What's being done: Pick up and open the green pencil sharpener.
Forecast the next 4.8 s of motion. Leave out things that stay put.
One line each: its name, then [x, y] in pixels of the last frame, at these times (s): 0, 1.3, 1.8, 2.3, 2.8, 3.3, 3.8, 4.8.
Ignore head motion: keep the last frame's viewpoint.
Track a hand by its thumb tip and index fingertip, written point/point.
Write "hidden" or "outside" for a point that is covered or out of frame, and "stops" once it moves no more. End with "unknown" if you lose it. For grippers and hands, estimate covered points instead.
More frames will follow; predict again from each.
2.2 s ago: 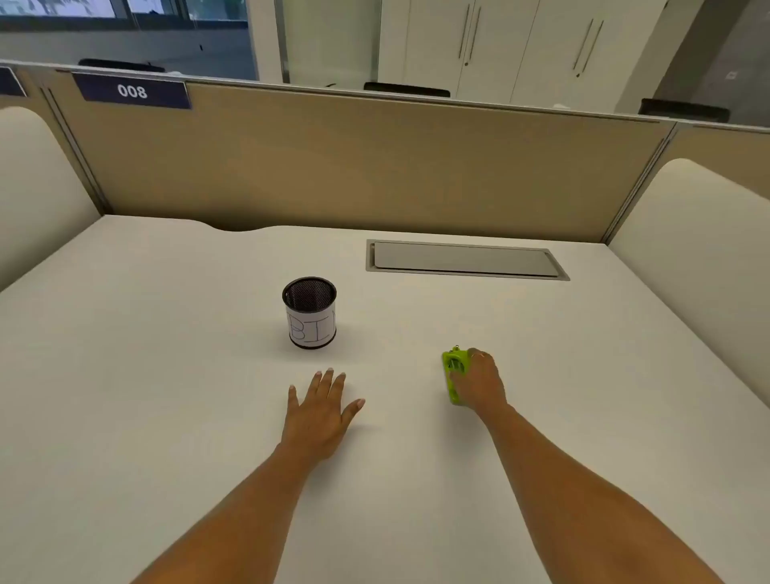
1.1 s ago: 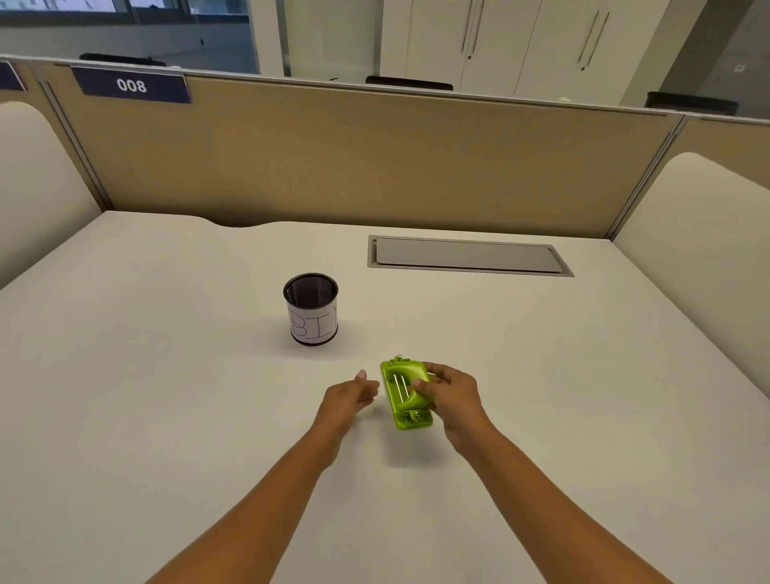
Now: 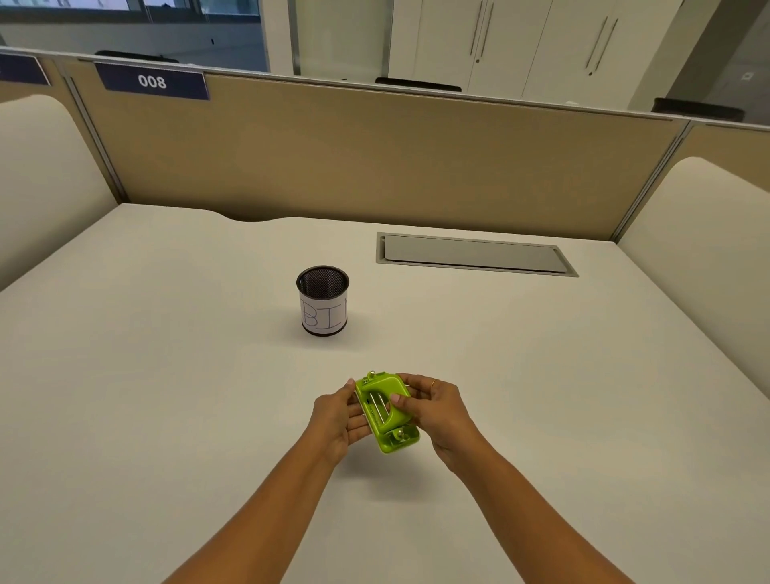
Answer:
green plastic sharpener (hole punch) body: [387, 412] [390, 405] [387, 406] [389, 396] [398, 399] [396, 398] [399, 391] [402, 391]
left hand: [355, 380]/[375, 393] [369, 387]/[380, 394] [361, 394]/[374, 400] [367, 384]/[379, 390] [379, 404]/[388, 392] [376, 406]/[385, 391] [378, 397]/[389, 383] [379, 403]/[384, 386]
right hand: [387, 400]/[390, 380] [394, 394]/[396, 376] [389, 394]/[390, 376] [397, 387]/[399, 371] [403, 387]/[409, 373] [400, 385]/[407, 371] [404, 378]/[409, 366] [406, 377]/[411, 369]

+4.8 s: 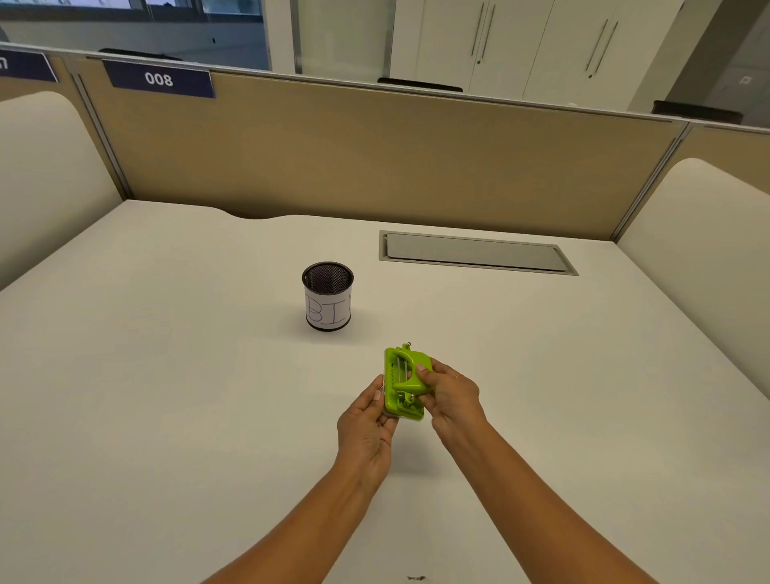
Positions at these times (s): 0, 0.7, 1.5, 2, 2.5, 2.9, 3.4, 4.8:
green plastic sharpener (hole punch) body: [407, 383] [384, 405] [384, 407] [385, 410] [387, 408] [388, 411] [370, 402] [367, 403]
left hand: [384, 395]/[389, 379] [383, 358]/[396, 371] [392, 367]/[390, 377] [394, 373]/[392, 383] [395, 370]/[393, 380] [395, 373]/[393, 384] [374, 363]/[370, 379] [367, 360]/[358, 380]
right hand: [411, 370]/[415, 362] [380, 384]/[387, 366] [390, 358]/[383, 378] [397, 365]/[389, 377] [402, 366]/[395, 375] [403, 373]/[396, 377] [382, 383]/[373, 395] [388, 377]/[384, 385]

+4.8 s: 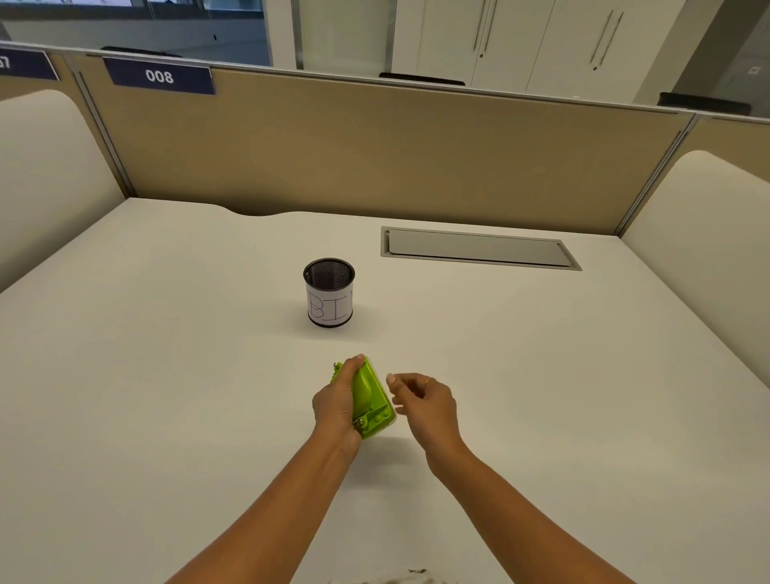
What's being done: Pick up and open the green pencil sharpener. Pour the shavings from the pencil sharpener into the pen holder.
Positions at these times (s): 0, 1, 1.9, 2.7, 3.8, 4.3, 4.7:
green plastic sharpener (hole punch) body: [368, 399] [368, 386] [368, 379] [404, 335] [428, 346] [453, 375] [458, 383]
clear plastic shavings tray: hidden hidden [354, 398] [369, 384] stops
left hand: [368, 356]/[359, 376] [338, 363]/[368, 357] [338, 361]/[370, 351] stops
right hand: [389, 373]/[385, 380] [380, 361]/[384, 382] [388, 357]/[382, 373] [414, 344]/[405, 346] [450, 346]/[442, 355] [467, 362]/[467, 373] [474, 370]/[471, 381]

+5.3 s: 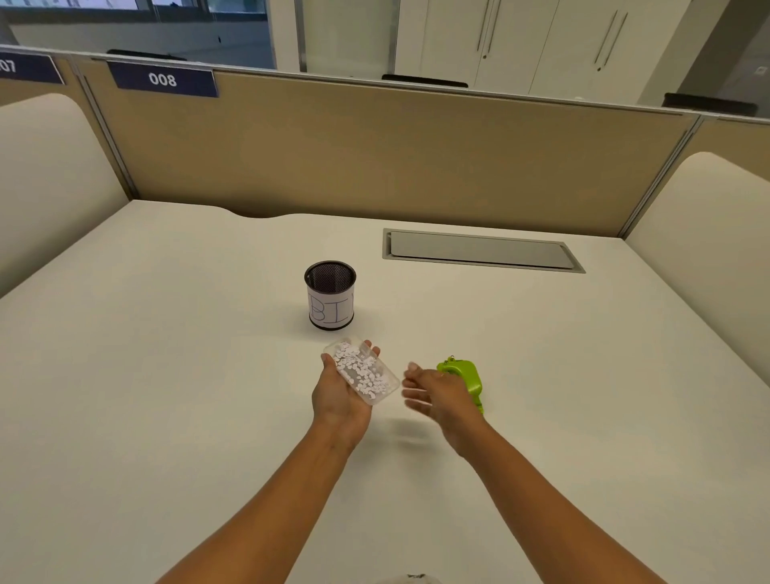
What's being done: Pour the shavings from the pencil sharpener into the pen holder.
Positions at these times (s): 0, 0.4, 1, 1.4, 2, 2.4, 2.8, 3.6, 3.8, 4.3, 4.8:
clear plastic shavings tray: [362, 371] [365, 365] [370, 318] [359, 270] [335, 274] [330, 276] [328, 274] [331, 265] [335, 259] [341, 257] [371, 294]
left hand: [330, 354]/[356, 340] [336, 358]/[353, 347] [311, 335]/[303, 329] [339, 306]/[301, 282] [348, 291]/[307, 261] [347, 290]/[313, 264] [344, 288]/[313, 263] [345, 289]/[311, 264] [345, 291]/[312, 264] [345, 288]/[312, 262] [334, 293]/[357, 293]
right hand: [409, 365]/[404, 376] [392, 374]/[383, 378] [395, 317]/[385, 325] [378, 260]/[378, 272] [334, 249]/[347, 259] [326, 257]/[333, 256] [322, 252]/[330, 252] [334, 237]/[340, 239] [345, 235]/[348, 237] [364, 245]/[366, 248] [381, 322]/[386, 317]

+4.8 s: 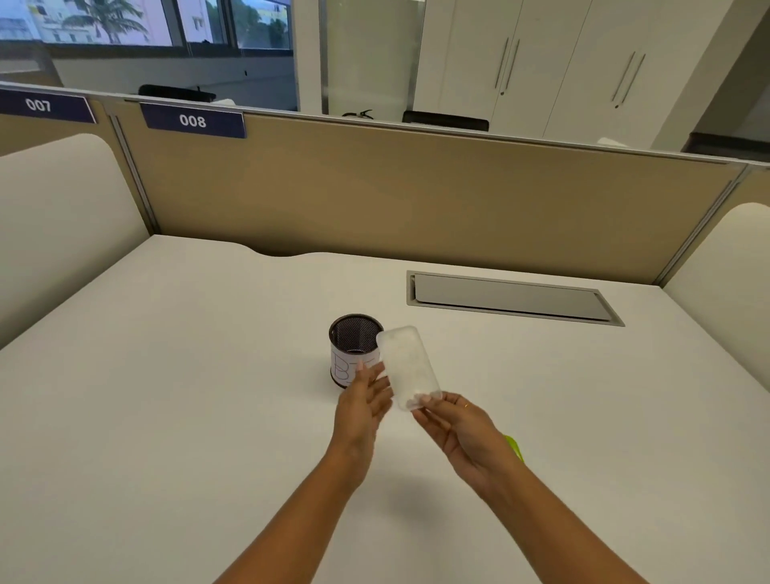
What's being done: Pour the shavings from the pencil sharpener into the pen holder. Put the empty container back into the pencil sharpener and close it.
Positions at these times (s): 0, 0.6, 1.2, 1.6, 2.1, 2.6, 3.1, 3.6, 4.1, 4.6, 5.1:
green plastic sharpener (hole punch) body: [514, 449] [514, 449] [514, 449] [502, 472] [499, 468] [454, 438] [416, 452] [414, 453] [416, 453] [415, 469] [412, 472]
clear plastic shavings tray: [408, 367] [414, 438] [390, 432] [394, 442] [390, 448] [393, 446] hidden hidden hidden hidden hidden
left hand: [365, 363]/[390, 361] [380, 412]/[437, 418] [361, 408]/[406, 406] [367, 413]/[413, 421] [365, 419]/[413, 427] [370, 420]/[410, 413] [383, 421]/[426, 417] [380, 424]/[427, 422] [384, 427]/[431, 426] [387, 435]/[433, 438] [389, 428]/[442, 444]
right hand: [418, 400]/[425, 396] [431, 462]/[421, 462] [456, 475]/[476, 470] [507, 459]/[517, 447] [509, 468]/[513, 457] [472, 439]/[467, 427] [437, 450]/[433, 438] [434, 450]/[431, 435] [433, 451]/[430, 436] [428, 468]/[420, 459] [439, 431]/[426, 449]

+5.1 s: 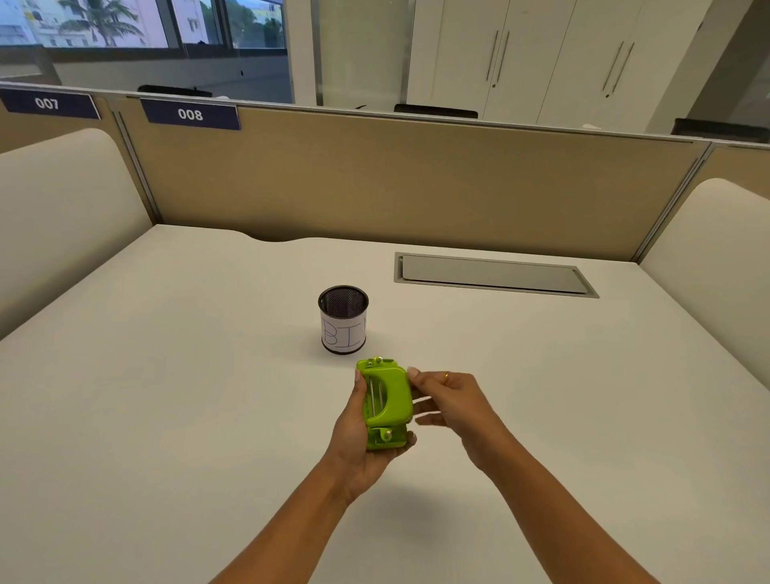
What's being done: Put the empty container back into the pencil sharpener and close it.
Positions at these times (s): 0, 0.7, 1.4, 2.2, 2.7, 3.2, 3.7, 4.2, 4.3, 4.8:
green plastic sharpener (hole punch) body: [385, 403] [401, 414] [400, 410] [392, 417] [395, 416] [387, 407] [406, 383] [409, 385] [404, 382] [403, 389]
left hand: [366, 369]/[411, 380] [386, 377]/[432, 398] [376, 378]/[397, 370] [370, 372]/[385, 375] [372, 370]/[383, 371] [362, 365]/[369, 368] [390, 392]/[401, 378] [397, 422]/[399, 390] [393, 419]/[392, 388] [392, 426]/[388, 396]
right hand: [407, 366]/[396, 382] [411, 371]/[409, 376] [411, 370]/[408, 369] [405, 384]/[395, 378] [405, 388]/[400, 385] [402, 406]/[397, 409] [422, 387]/[416, 388] [426, 392]/[418, 390] [422, 395]/[417, 395] [420, 404]/[419, 409]

